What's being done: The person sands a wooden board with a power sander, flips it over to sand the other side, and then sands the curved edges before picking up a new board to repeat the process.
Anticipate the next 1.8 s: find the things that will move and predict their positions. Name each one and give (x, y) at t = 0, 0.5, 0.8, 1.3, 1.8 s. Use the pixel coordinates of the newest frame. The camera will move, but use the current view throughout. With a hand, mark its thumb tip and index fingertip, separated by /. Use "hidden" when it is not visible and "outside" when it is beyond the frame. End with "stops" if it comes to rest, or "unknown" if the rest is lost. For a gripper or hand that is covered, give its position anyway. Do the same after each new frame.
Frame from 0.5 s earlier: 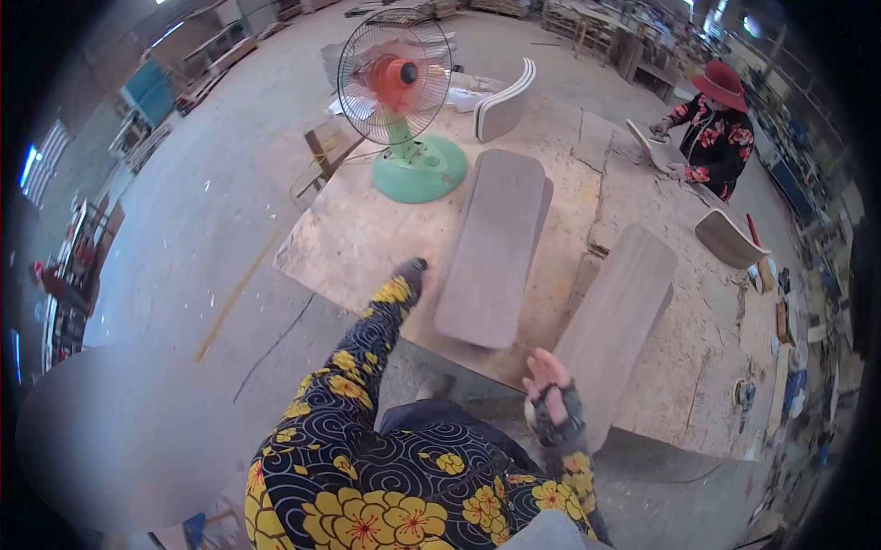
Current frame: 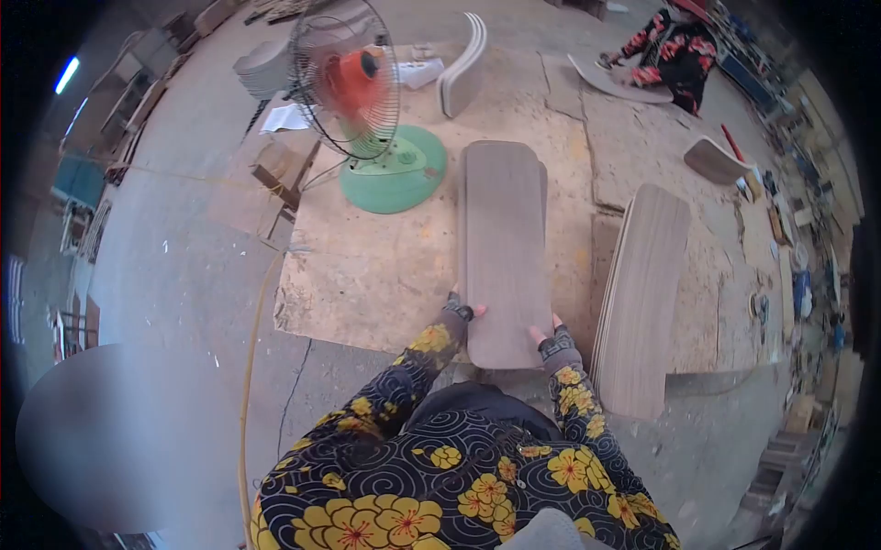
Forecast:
stack of curved brown wooden boards: (504, 247) (498, 266) (509, 268) (515, 269) (518, 272)
left hand: (488, 311)/(463, 282) (461, 244)/(455, 237) (478, 244)/(470, 231) (487, 253)/(479, 237) (510, 191)/(510, 170)
right hand: (537, 327)/(551, 316) (541, 274)/(548, 276) (540, 272)/(552, 277) (540, 270)/(555, 272) (551, 359)/(552, 350)

